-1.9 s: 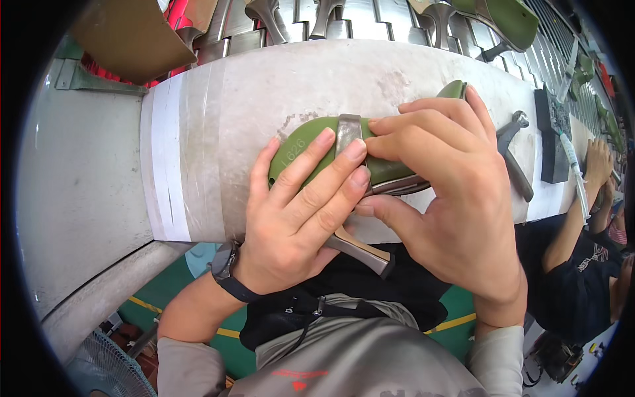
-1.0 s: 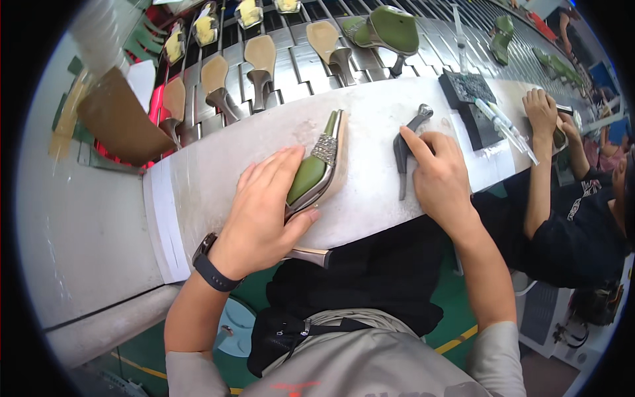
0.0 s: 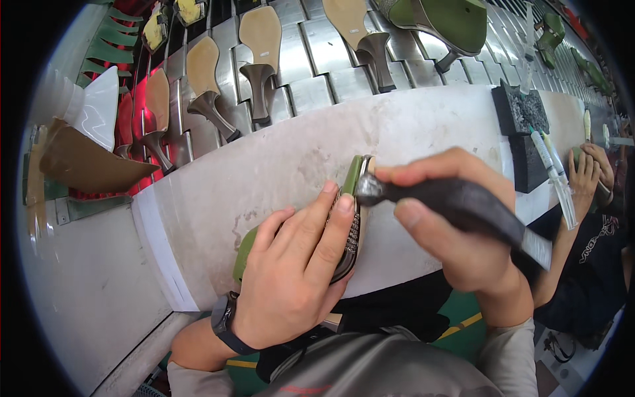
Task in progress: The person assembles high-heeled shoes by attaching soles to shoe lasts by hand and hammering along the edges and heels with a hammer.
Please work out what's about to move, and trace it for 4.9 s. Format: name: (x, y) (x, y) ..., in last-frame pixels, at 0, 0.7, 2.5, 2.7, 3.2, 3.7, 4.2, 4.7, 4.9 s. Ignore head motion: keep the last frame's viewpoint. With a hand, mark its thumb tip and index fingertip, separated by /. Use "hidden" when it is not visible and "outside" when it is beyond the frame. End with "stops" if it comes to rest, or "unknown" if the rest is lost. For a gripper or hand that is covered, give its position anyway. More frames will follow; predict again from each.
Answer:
high-heeled shoe on green last: (317, 243) (312, 252) (297, 255) (305, 252) (282, 264) (286, 267) (278, 267) (269, 255) (152, 333)
dark cobbler's hammer: (451, 203) (409, 316) (442, 327) (427, 287) (385, 338) (312, 347) (378, 347) (421, 152) (441, 207)
left hand: (332, 268)/(348, 187) (328, 263)/(339, 188) (333, 262)/(308, 175) (334, 265)/(314, 171) (287, 234)/(291, 206) (279, 235)/(285, 226) (288, 252)/(281, 200) (298, 266)/(263, 173) (219, 370)/(84, 227)
right hand: (408, 211)/(400, 179) (372, 300)/(372, 275) (390, 309)/(408, 269) (369, 260)/(372, 230) (358, 305)/(363, 293) (302, 320)/(292, 318) (340, 326)/(340, 303) (374, 131)/(372, 122) (403, 180)/(399, 164)

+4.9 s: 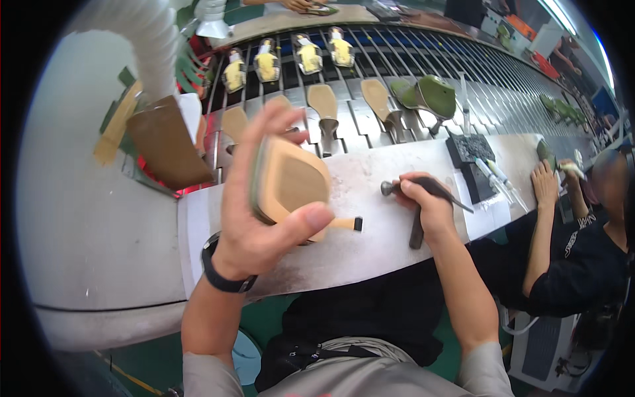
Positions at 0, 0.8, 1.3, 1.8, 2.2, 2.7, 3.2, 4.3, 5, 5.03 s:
high-heeled shoe on green last: (293, 189) (330, 246) (298, 252) (299, 258) (300, 257) (301, 257) (299, 255) (308, 278) (323, 277) (326, 278)
dark cobbler's hammer: (425, 191) (453, 232) (392, 305) (408, 275) (393, 291) (371, 369) (387, 292) (366, 227) (353, 217) (354, 219)
left hand: (335, 207)/(301, 121) (371, 261)/(362, 204) (339, 298)/(314, 279) (339, 297)/(318, 285) unknown
right hand: (403, 180)/(400, 175) (403, 268)/(408, 217) (362, 309)/(362, 288) (373, 298)/(375, 261) (357, 304)/(348, 281) (335, 360)/(331, 338) (359, 305)/(360, 273) (329, 239)/(334, 234) (318, 235)/(325, 228) (319, 236)/(326, 229)

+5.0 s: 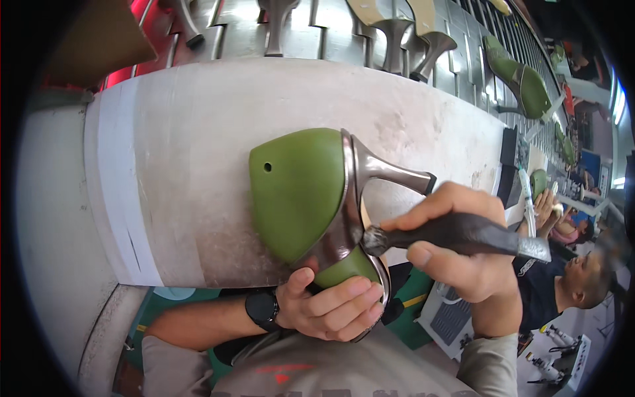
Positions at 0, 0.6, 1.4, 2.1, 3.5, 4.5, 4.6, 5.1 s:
high-heeled shoe on green last: (325, 226) (323, 213) (314, 212) (336, 369) (523, 73) stops
dark cobbler's hammer: (458, 234) (458, 259) (399, 357) (442, 237) stops
strappy shoe upper on green last with glued yellow underside: hidden hidden hidden hidden outside (272, 297) (247, 304) (227, 330)
tan sole with metallic high heel: (428, 32) (428, 32) (428, 32) (428, 32) (454, 36) (387, 162) (418, 162) (415, 172)
left hand: (362, 302)/(372, 305) (357, 288)/(367, 292) (351, 274)/(353, 284) (133, 336)/(268, 310) outside (190, 247)/(141, 216) (186, 240)/(147, 216) (189, 244)/(148, 227)
right hand: (416, 254)/(408, 224) (429, 256)/(424, 233) (385, 362)/(399, 344) (400, 307)/(360, 277) (438, 63)/(448, 32) (310, 220)/(333, 213) (360, 219)/(377, 205) (438, 168)/(402, 205)

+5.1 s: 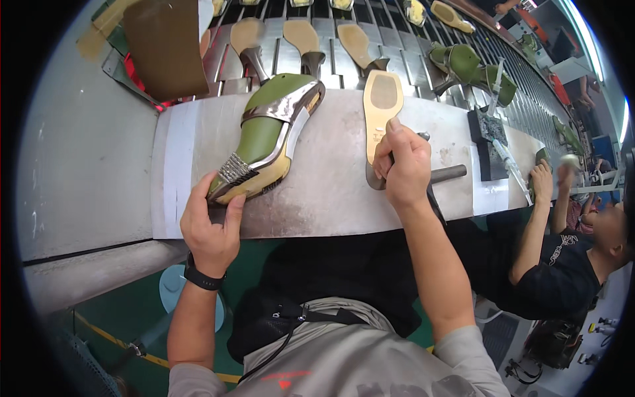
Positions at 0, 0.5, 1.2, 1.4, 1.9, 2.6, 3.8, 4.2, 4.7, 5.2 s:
strappy shoe upper on green last with glued yellow underside: (268, 139) (250, 153) (410, 175) (530, 247) (608, 245) (329, 293) (266, 239) (280, 232) (296, 240) (295, 233)
tan sole with metallic high heel: (381, 124) (381, 123) (399, 242) (422, 186) (394, 168) stops
left hand: (238, 192)/(213, 169) (196, 181)/(182, 164) (290, 41)/(313, 28) (357, 87)/(365, 64) (403, 82)/(407, 68) (304, 238)/(330, 172) (279, 232)/(289, 199) (281, 235)/(300, 192) (281, 234)/(300, 191) (278, 228)/(290, 195)
right hand: (393, 117)/(383, 153) (381, 154)/(389, 150) (394, 238)/(377, 240) (419, 169)/(397, 169) (406, 194)/(437, 122) (373, 247)/(430, 195) (331, 211)/(333, 206) (320, 249)/(325, 242) (311, 216)/(305, 220) (298, 224)/(294, 228)

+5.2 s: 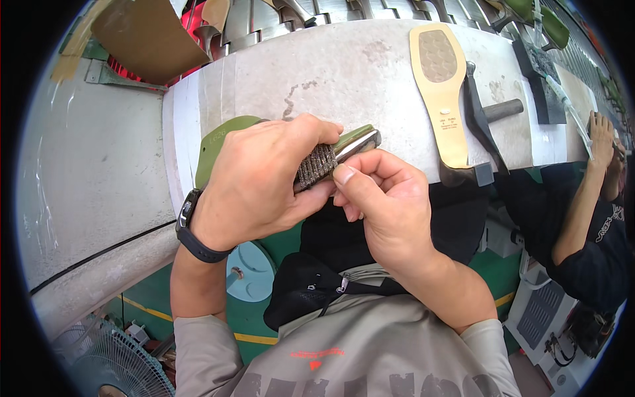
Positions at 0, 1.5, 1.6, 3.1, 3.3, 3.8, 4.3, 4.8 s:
strappy shoe upper on green last with glued yellow underside: (300, 159) (255, 51) (264, 51) (230, 191) (226, 192) (227, 202) (292, 165) (314, 98)
tan sole with metallic high heel: (443, 97) (443, 171) (431, 210) (348, 280) (341, 285) (330, 283) (380, 271) (445, 123)
left hand: (319, 173)/(327, 134) (243, 34)/(250, 1) (244, 39)/(256, 9) outside/(395, 47) outside/(391, 50) (314, 355)/(384, 46) (216, 195)/(425, 18) unknown
right hand: (338, 166)/(335, 171) (492, 226)/(474, 200) (449, 220)/(424, 205) (358, 278)/(345, 279) (356, 283)/(340, 280) (361, 281)/(334, 274) (401, 277)/(356, 232) (482, 97)/(387, 109)

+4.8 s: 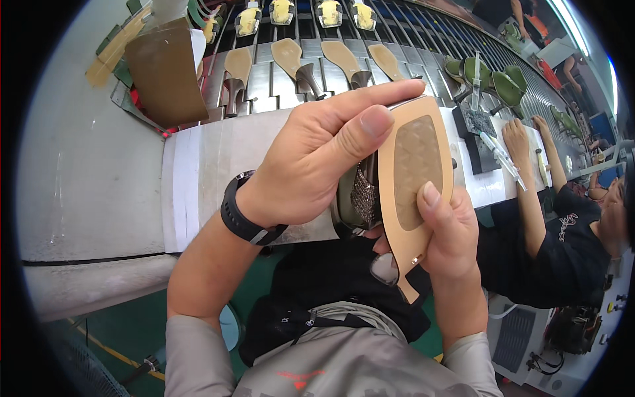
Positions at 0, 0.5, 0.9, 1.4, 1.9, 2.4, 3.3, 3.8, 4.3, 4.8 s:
strappy shoe upper on green last with glued yellow underside: (365, 184) (353, 181) (320, 226) (280, 211) (298, 191) (305, 170) (367, 161) (319, 208) (324, 196) (319, 188)
tan sole with metallic high heel: (412, 194) (396, 211) (330, 271) (262, 258) (273, 230) (346, 162) (372, 187) (342, 214) (351, 257) (330, 205)
left hand: (382, 106)/(408, 87) (367, 187)/(390, 114) (294, 238)/(308, 209) (227, 192)/(229, 167) (260, 124)/(256, 120) (328, 42)/(347, 42) (302, 86)/(345, 105) (316, 112)/(348, 148) (302, 128)/(347, 158) (273, 150)/(345, 167)
right hand: (427, 181)/(384, 186) (412, 212)/(381, 221) (336, 291)/(339, 293) (286, 280)/(303, 279) (293, 246)/(322, 257) (363, 155)/(341, 189) (447, 153)/(432, 123) (361, 247)/(370, 185) (372, 302)/(350, 263) (346, 228)/(317, 217)

